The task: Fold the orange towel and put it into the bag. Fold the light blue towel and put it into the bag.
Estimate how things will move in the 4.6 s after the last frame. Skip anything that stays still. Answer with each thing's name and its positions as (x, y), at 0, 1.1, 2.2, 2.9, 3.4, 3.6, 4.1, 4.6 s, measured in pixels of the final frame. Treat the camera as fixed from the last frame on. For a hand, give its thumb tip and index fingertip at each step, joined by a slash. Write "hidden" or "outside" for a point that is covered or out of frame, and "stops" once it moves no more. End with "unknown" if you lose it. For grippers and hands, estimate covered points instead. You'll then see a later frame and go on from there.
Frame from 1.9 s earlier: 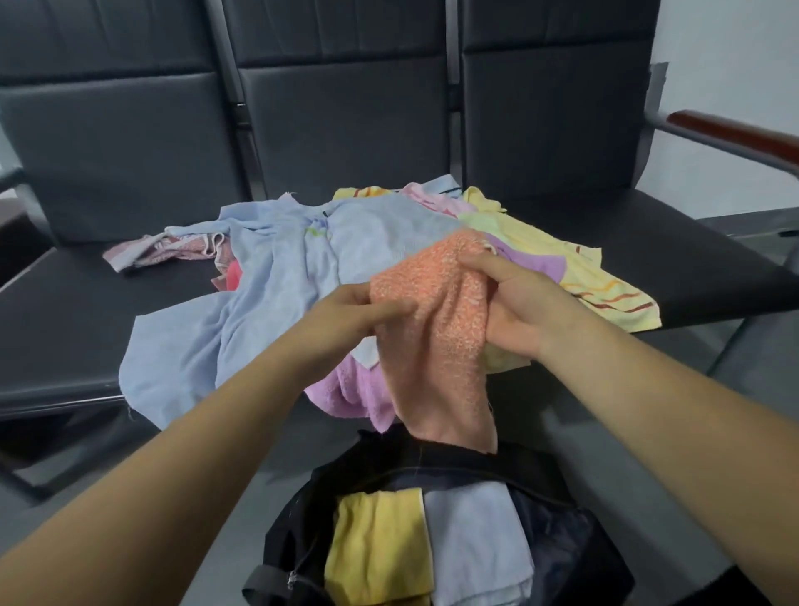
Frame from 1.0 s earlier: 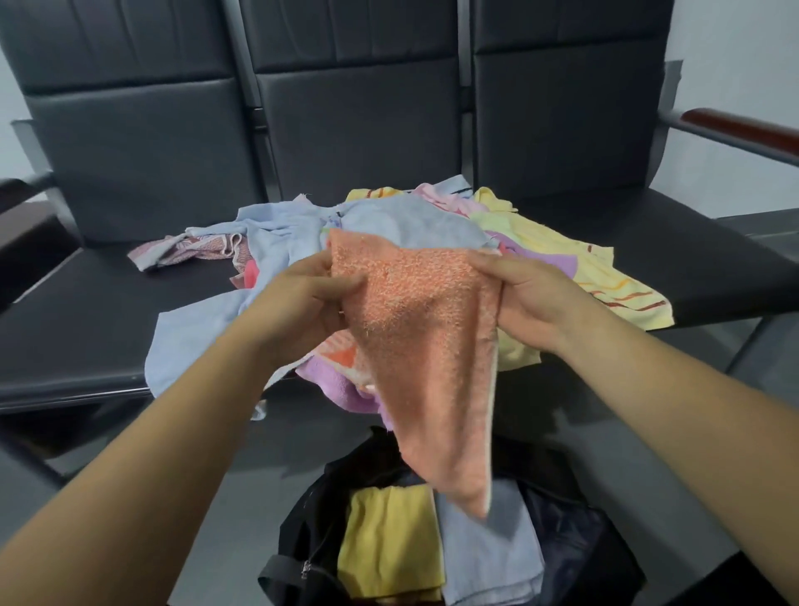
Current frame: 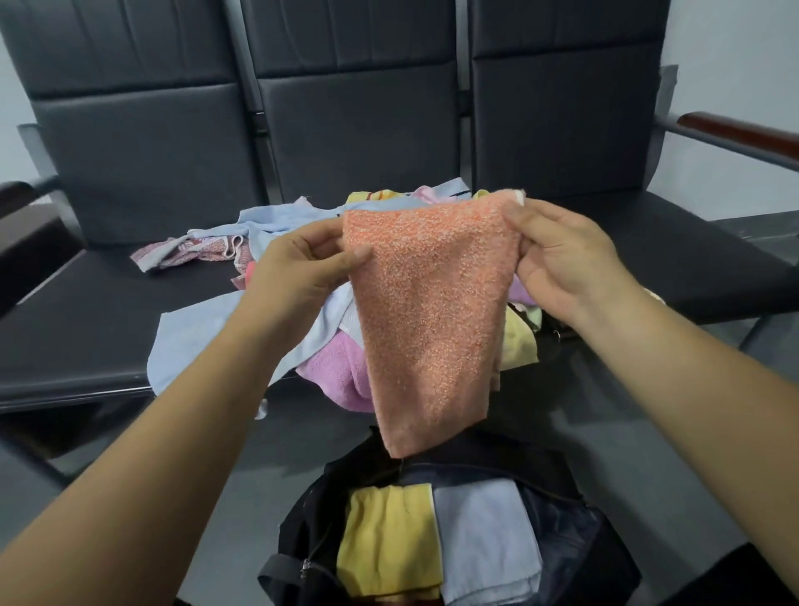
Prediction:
orange towel: (431, 319) (478, 345) (427, 323) (435, 341) (492, 472) (483, 492) (477, 520) (488, 511)
left hand: (368, 252)/(372, 230) (431, 311)/(434, 308) (373, 265)/(385, 260) (349, 246)/(368, 248) (442, 431)/(445, 413) (440, 456)/(441, 444) (451, 530)/(431, 532) (444, 475)/(437, 488)
right hand: (500, 213)/(491, 209) (505, 209)/(493, 214) (478, 258)/(463, 249) (470, 263)/(464, 261) (513, 442)/(518, 442) (500, 472)/(510, 470) (508, 508)/(519, 494) (507, 456)/(515, 463)

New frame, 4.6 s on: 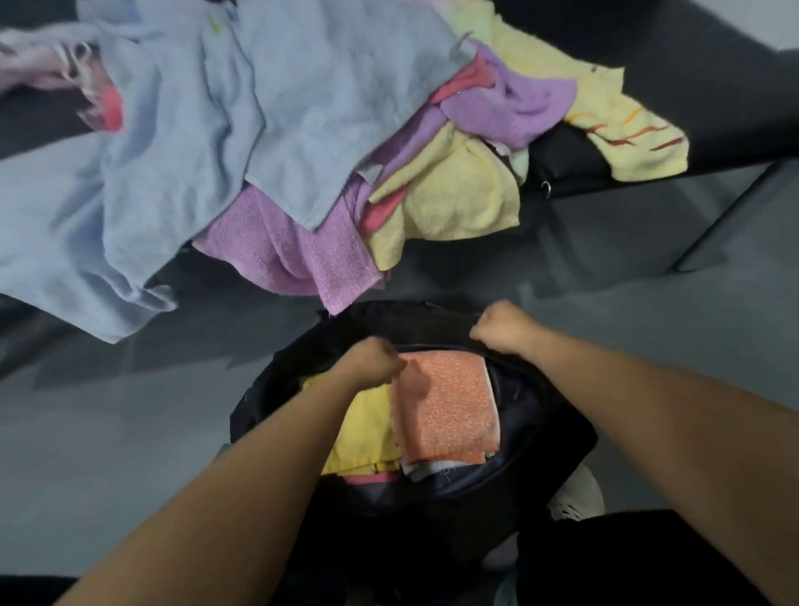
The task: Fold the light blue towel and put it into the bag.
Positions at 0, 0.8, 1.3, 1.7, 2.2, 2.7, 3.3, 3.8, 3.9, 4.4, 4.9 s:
plain light blue towel: (337, 94) (328, 73) outside (339, 4) outside outside (425, 162) (421, 190) (417, 203) (389, 244) (394, 248)
left hand: (403, 360)/(396, 373) (315, 163)/(304, 156) outside outside outside unknown
right hand: (474, 335)/(482, 343) (367, 136)/(367, 129) outside outside unknown

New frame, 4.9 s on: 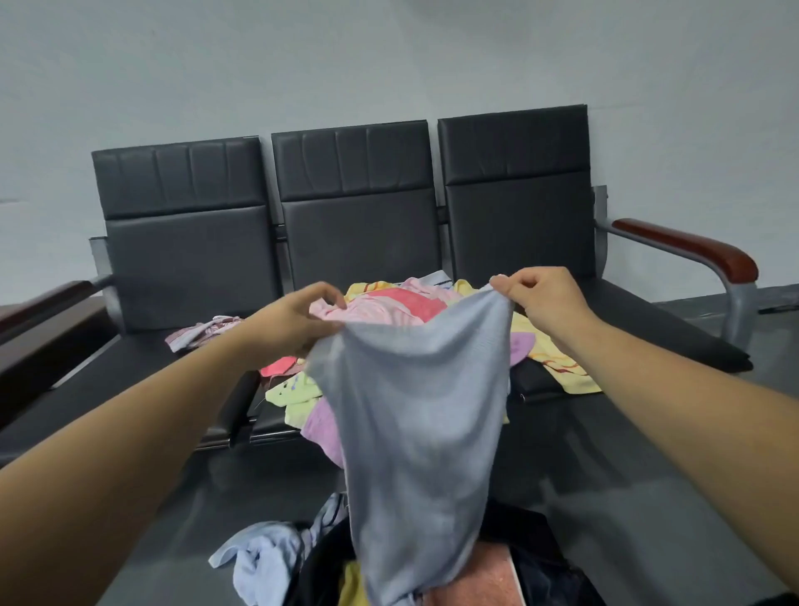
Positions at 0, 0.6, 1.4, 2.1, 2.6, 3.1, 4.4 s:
plain light blue towel: (418, 431) (405, 452) (409, 330) (424, 373) (417, 384) (413, 409) (403, 413)
left hand: (344, 323)/(345, 317) (399, 294)/(384, 306) (342, 158)/(349, 145) (385, 223)/(379, 229) (411, 355)/(410, 346) (374, 313)/(399, 317) (382, 376)/(388, 354)
right hand: (493, 275)/(503, 300) (395, 329)/(416, 334) (490, 140)/(489, 142) (427, 233)/(429, 230) (432, 223)/(438, 222) (424, 316)/(402, 341) (433, 316)/(429, 319)

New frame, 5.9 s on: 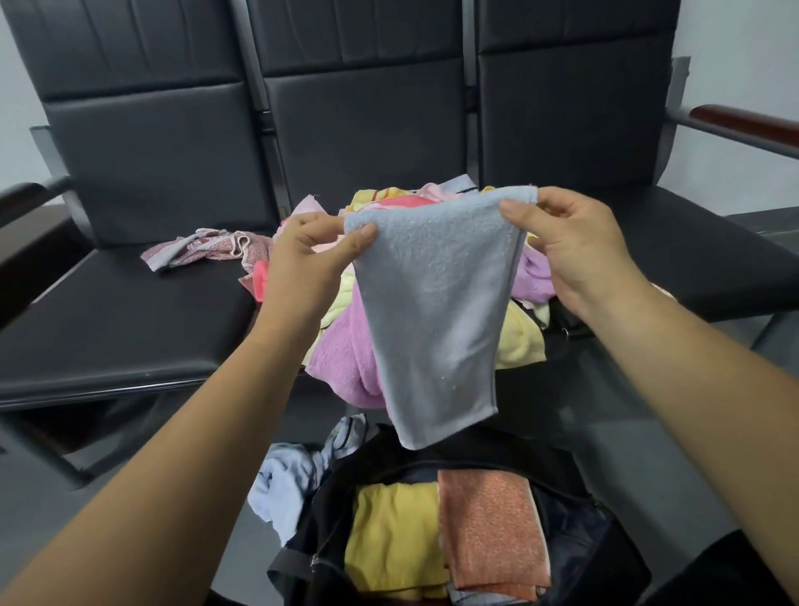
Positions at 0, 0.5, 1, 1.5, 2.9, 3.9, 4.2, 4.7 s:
plain light blue towel: (434, 312) (430, 348) (428, 329) (435, 326) (424, 316) (444, 358) (432, 442) (392, 535)
left hand: (370, 226)/(375, 221) (414, 251)/(378, 242) (396, 248)/(410, 248) (375, 257)/(391, 260) (381, 277)/(384, 263) (395, 306)/(391, 313) (390, 398)/(385, 404) (359, 499)/(348, 498)
right hand: (502, 208)/(501, 203) (416, 275)/(435, 212) (448, 247)/(451, 233) (477, 246)/(475, 220) (477, 247)/(475, 243) (492, 299)/(487, 294) (471, 398)/(466, 396) (419, 497)/(430, 501)

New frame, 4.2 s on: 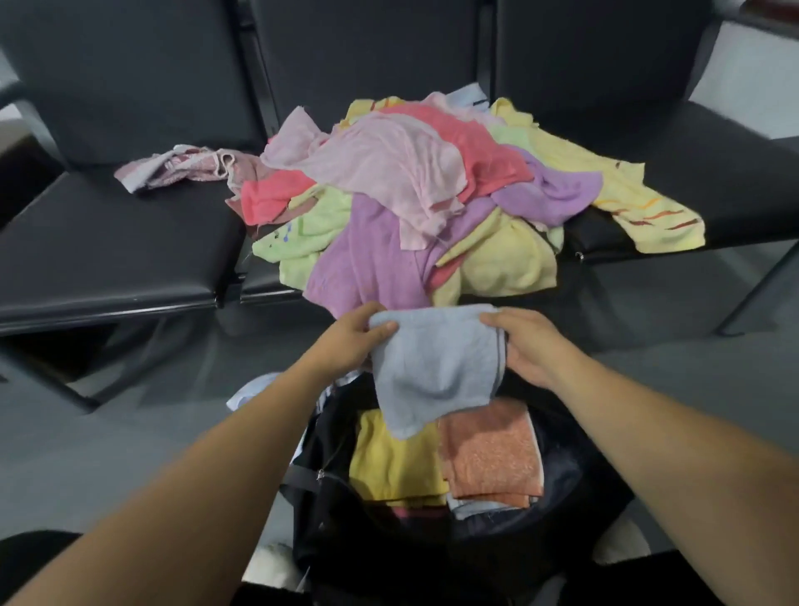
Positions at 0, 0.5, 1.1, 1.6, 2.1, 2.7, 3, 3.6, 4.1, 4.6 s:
plain light blue towel: (437, 365) (394, 453) stops
light blue towel with stripes: (256, 391) (256, 391) (256, 391) (273, 386) (262, 375) (410, 311) (453, 291) (456, 268) (427, 266) (425, 277)
left hand: (394, 323)/(388, 329) (361, 422)/(351, 422) (275, 385)/(274, 391) (284, 411)/(277, 412) (277, 373)/(280, 376) (380, 224)/(388, 221) (435, 219)/(442, 209) (393, 195)/(385, 198) (400, 193)/(402, 184) (316, 191)/(308, 205)
right hand: (478, 323)/(473, 322) (421, 420)/(431, 424) (334, 365)/(336, 369) (304, 402)/(304, 400) (296, 365)/(302, 359) (419, 222)/(425, 192) (437, 234)/(442, 240) (454, 223)/(461, 209) (435, 191)/(442, 196) (501, 221)/(526, 224)

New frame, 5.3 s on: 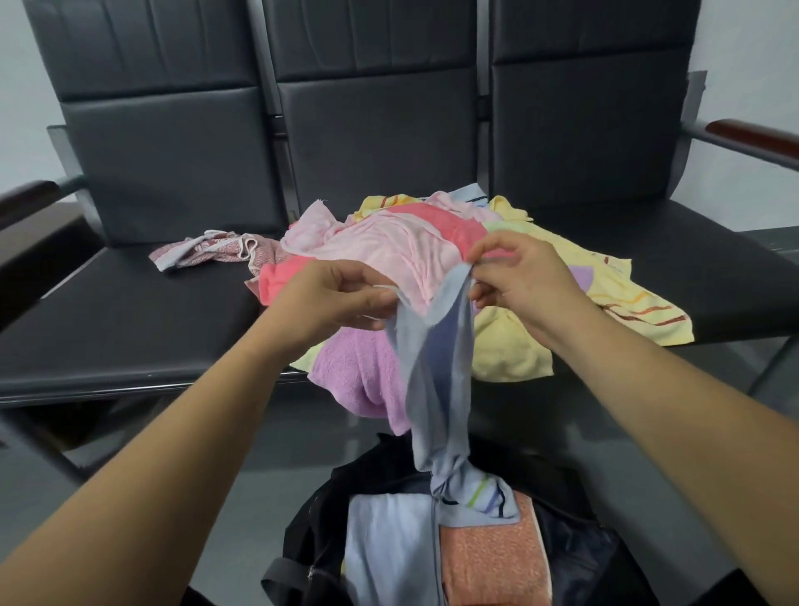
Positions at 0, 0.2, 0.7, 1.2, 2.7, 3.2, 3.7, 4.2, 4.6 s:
light blue towel with stripes: (437, 394) (426, 405) (451, 367) (454, 288) (440, 369) (434, 350) (448, 352) (434, 348) (427, 358)
left hand: (391, 300)/(395, 293) (408, 300)/(403, 310) (388, 305)/(364, 323) (387, 109)/(363, 109) (416, 271)/(436, 253) (399, 238)/(410, 228) (412, 249)/(433, 253) (394, 266)/(397, 279) (378, 253)/(394, 268)
right hand: (479, 275)/(465, 264) (423, 295)/(425, 315) (470, 257)/(481, 277) (516, 109)/(520, 107) (466, 219)/(458, 227) (461, 249)/(441, 244) (472, 253)/(449, 258) (483, 246)/(470, 243) (488, 243)/(478, 238)

